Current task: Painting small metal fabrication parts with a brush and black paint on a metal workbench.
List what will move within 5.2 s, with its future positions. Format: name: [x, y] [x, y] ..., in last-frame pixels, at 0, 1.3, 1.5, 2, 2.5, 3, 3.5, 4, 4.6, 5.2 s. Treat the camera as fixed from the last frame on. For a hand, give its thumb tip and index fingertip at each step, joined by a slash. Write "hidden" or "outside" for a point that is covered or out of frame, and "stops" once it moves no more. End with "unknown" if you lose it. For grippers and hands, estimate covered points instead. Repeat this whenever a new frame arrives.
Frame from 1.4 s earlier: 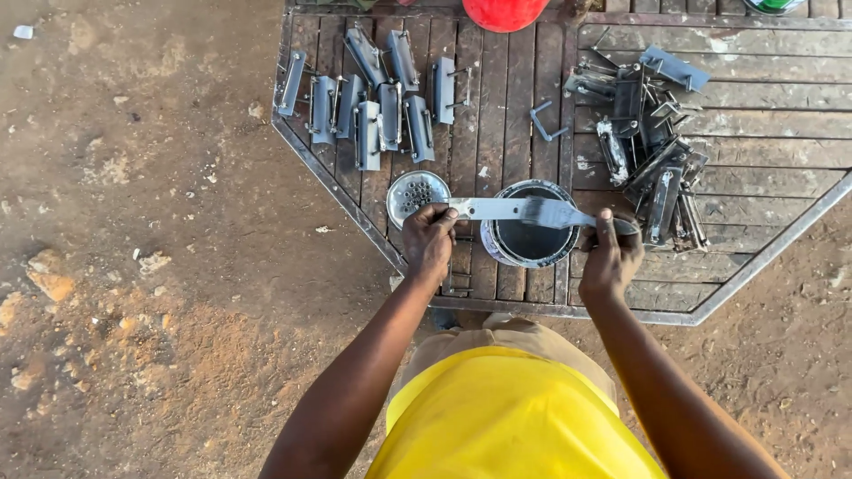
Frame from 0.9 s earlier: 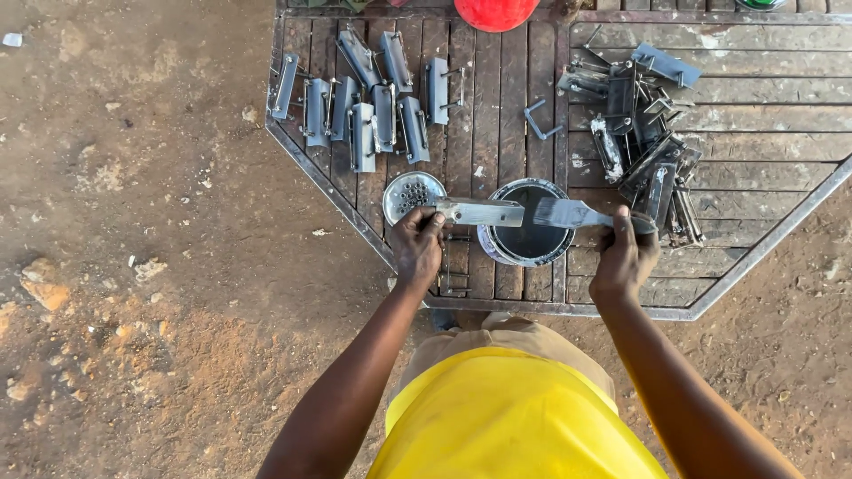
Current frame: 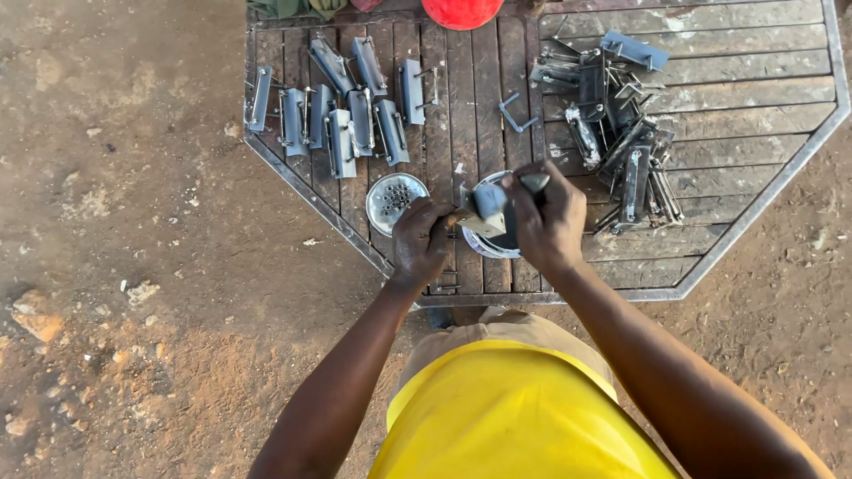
grey metal angle bracket: [481, 221] [455, 212] [451, 212] [448, 214] [452, 216] [452, 216] [449, 217] [450, 211] [454, 208] [450, 216]
paint brush: [503, 194] [528, 209] [522, 226] [522, 234] [523, 248] [486, 209] [477, 211] [487, 206] [514, 208] [519, 209]
left hand: [454, 212]/[456, 215] [427, 218]/[427, 220] [421, 219]/[422, 221] [420, 226]/[423, 231] [423, 229]/[425, 236] [420, 227]/[425, 234] [422, 225]/[425, 232] [424, 221]/[425, 227] [424, 218]/[424, 222] [418, 229]/[420, 234]
right hand: [508, 175]/[510, 182] [529, 206]/[534, 204] [518, 227]/[520, 226] [524, 245]/[523, 239] [527, 264]/[524, 262] [521, 198]/[510, 201] [512, 197]/[501, 200] [521, 192]/[513, 194] [546, 198]/[536, 202] [544, 197]/[542, 204]

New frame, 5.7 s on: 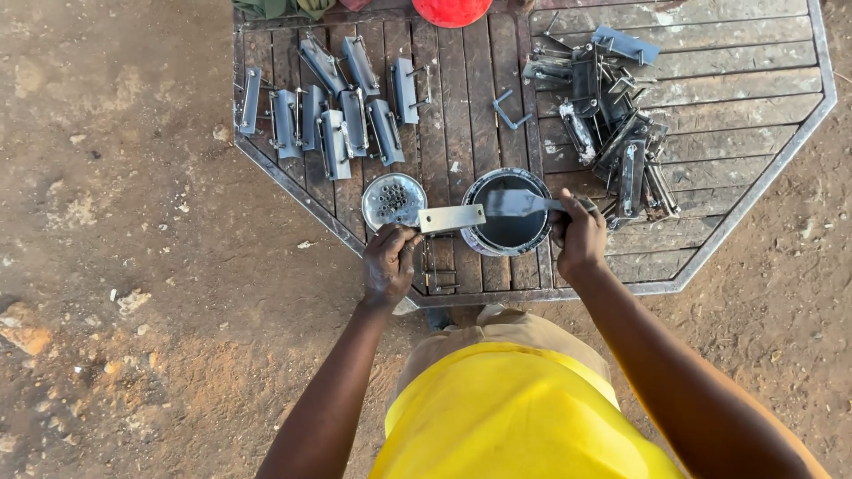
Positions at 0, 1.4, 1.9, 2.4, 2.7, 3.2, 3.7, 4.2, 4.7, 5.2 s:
grey metal angle bracket: [451, 218] [440, 215] [436, 218] [441, 220] [437, 219] [436, 216] [442, 210] [464, 210] [472, 217] [450, 225]
paint brush: [532, 204] [522, 207] [492, 212] [470, 215] [479, 212] [488, 211] [519, 214] [555, 208] [552, 197] [512, 193]
left hand: [416, 230]/[419, 236] [408, 226]/[410, 233] [411, 223]/[415, 232] [410, 223]/[415, 230] [411, 222]/[416, 230] [408, 219]/[412, 228] [416, 212]/[420, 223] [452, 227]/[465, 209] [444, 246]/[455, 244] [428, 240]/[432, 225]
right hand: [566, 192]/[562, 202] [549, 198]/[545, 208] [516, 205]/[513, 210] [495, 202]/[495, 210] [507, 196]/[504, 204] [510, 198]/[510, 208] [548, 208]/[545, 217] [589, 207]/[584, 216] [583, 194]/[578, 202] [547, 185]/[536, 187]

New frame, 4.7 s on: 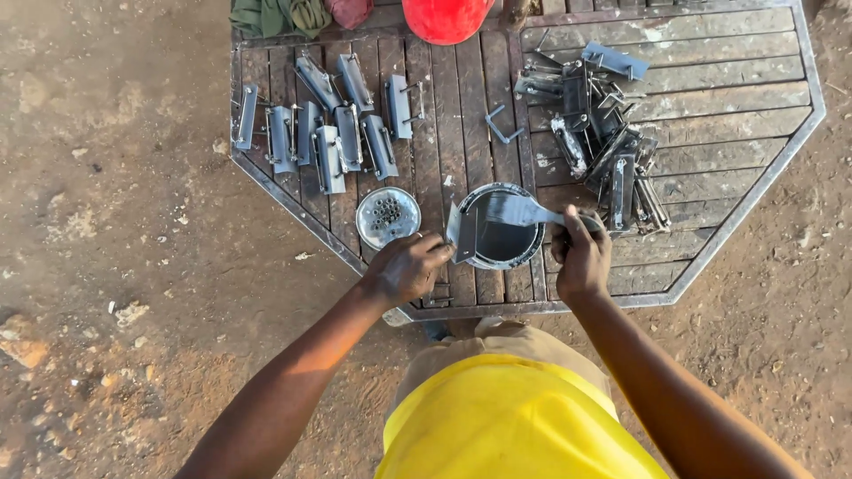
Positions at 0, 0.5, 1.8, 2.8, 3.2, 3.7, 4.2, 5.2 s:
grey metal angle bracket: [462, 233] [440, 240] [444, 243] [447, 241] [427, 251] [404, 257] [400, 248] [358, 265]
paint brush: [539, 213] [501, 209] [478, 225] [538, 201] [522, 205] stops
metal U-bolt: [437, 291] [437, 291] [437, 291] [437, 291] [437, 291] [437, 291] [437, 291] [436, 250]
left hand: [434, 262]/[445, 259] [418, 255]/[422, 241] [415, 264]/[420, 266] [418, 267]/[422, 264] [408, 285]/[410, 283] [393, 289]/[395, 289] [402, 285]/[403, 284] [342, 313]/[348, 310]
right hand: [571, 210]/[566, 218] [535, 201]/[525, 202] [482, 239]/[482, 233] [564, 194]/[561, 201] [544, 211]/[550, 215] unknown

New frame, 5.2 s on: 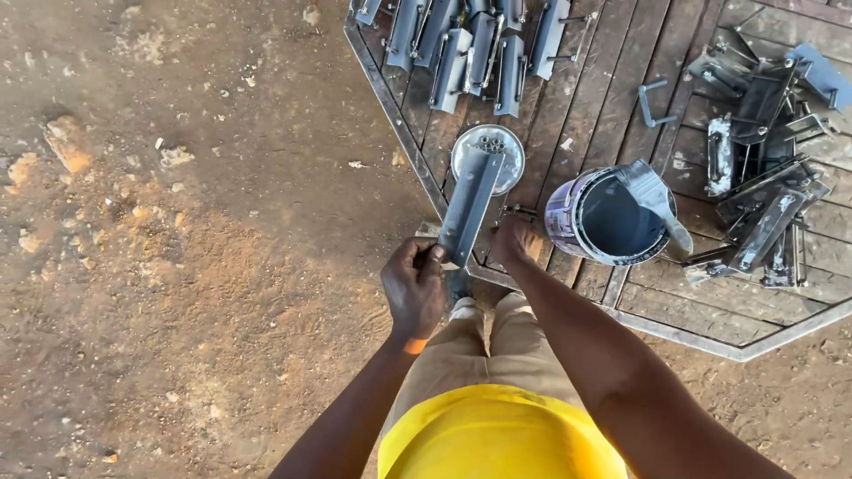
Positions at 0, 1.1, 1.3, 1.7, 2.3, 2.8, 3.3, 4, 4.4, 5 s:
grey metal angle bracket: [470, 205] [558, 179] [556, 179] [547, 176] [550, 180] [574, 180] [572, 187] [574, 232] [559, 256] [578, 246]
metal U-bolt: [516, 214] [709, 221] [712, 221] [696, 211] [674, 209] [632, 190] [611, 208] [546, 228] [563, 207] [565, 222]
left hand: [434, 248]/[442, 248] [543, 266]/[571, 254] [539, 261]/[568, 253] [534, 259]/[560, 250] [538, 256]/[563, 247] [544, 256]/[558, 241] [533, 253]/[533, 243] [540, 268]/[537, 265] [539, 284]/[538, 282] [584, 270]/[567, 159]
right hand: [492, 228]/[500, 231] [683, 244]/[671, 236] [688, 245]/[673, 239] [673, 235]/[659, 230] [652, 230]/[641, 228] [623, 216]/[623, 213] [614, 235]/[608, 208] [562, 213]/[615, 146] [536, 240]/[578, 160] [568, 261]/[602, 149]

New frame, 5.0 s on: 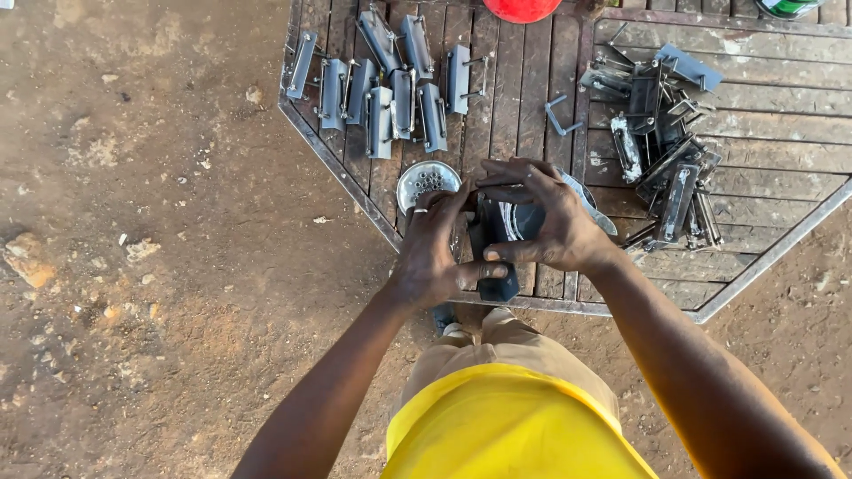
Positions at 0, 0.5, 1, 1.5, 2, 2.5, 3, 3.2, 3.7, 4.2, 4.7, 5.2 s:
grey metal angle bracket: [491, 250] [478, 237] [483, 200] [504, 190] [516, 182] [516, 182] [516, 170] [522, 166] [527, 153] [518, 149] [499, 146] [470, 168]
paint brush: [586, 204] [577, 193] [601, 200] [585, 211] [601, 212] [606, 237] [602, 232] [579, 215] [574, 201] [560, 206] [585, 220] [568, 209]
metal U-bolt: [466, 233] [468, 226] [470, 202] [495, 192] [509, 188] [510, 187] [510, 175] [516, 170] [521, 156] [514, 150] [495, 144] [464, 161]
left hand: [503, 269]/[468, 180] [497, 251]/[469, 190] [503, 204]/[450, 175] [530, 197]/[475, 178] [548, 194]/[488, 170] [548, 190]/[488, 169] [549, 178]/[487, 155] [554, 174]/[494, 152] [557, 162]/[499, 141] [550, 157]/[493, 134] [535, 146]/[469, 129] [493, 162]/[435, 140]
right hand: [484, 265]/[484, 168] [589, 188]/[617, 184] [614, 195]/[622, 207] [605, 199]/[604, 211] [622, 202]/[619, 219] [620, 232]/[620, 245] [604, 250]/[611, 253] [572, 245]/[574, 244] [563, 239]/[563, 239] [561, 244]/[566, 239] [586, 224]/[593, 225] [565, 207]/[574, 207]

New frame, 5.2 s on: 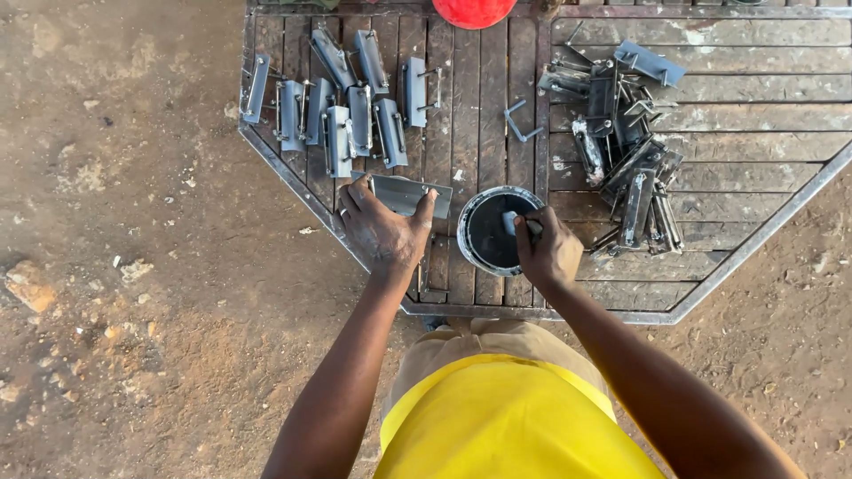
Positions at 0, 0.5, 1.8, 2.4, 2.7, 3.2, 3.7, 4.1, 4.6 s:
grey metal angle bracket: [405, 197] [412, 188] [440, 205] [448, 221] [453, 223] [450, 232] [445, 201] [440, 208] [427, 206]
paint brush: [519, 225] [519, 260] [520, 234] [570, 233] [525, 246] [542, 221] [583, 232] [524, 250] [506, 246]
metal U-bolt: [398, 190] hidden [429, 185] [437, 201] [440, 204] [443, 208] [438, 201] [431, 212] [421, 213]
left hand: [428, 189]/[366, 173] [422, 175]/[352, 169] [457, 177]/[416, 169] [466, 180]/[435, 185] [466, 190]/[441, 197] [469, 194]/[443, 196] [476, 199]/[413, 178] [472, 224]/[410, 187] [459, 219]/[392, 193]
right hand: [518, 222]/[528, 222] [525, 275]/[523, 270] [532, 244]/[538, 240] [586, 245]/[582, 246] [547, 247]/[546, 246] [574, 237]/[576, 230] [625, 230]/[622, 239] [547, 236]/[552, 250] [532, 240]/[536, 252]

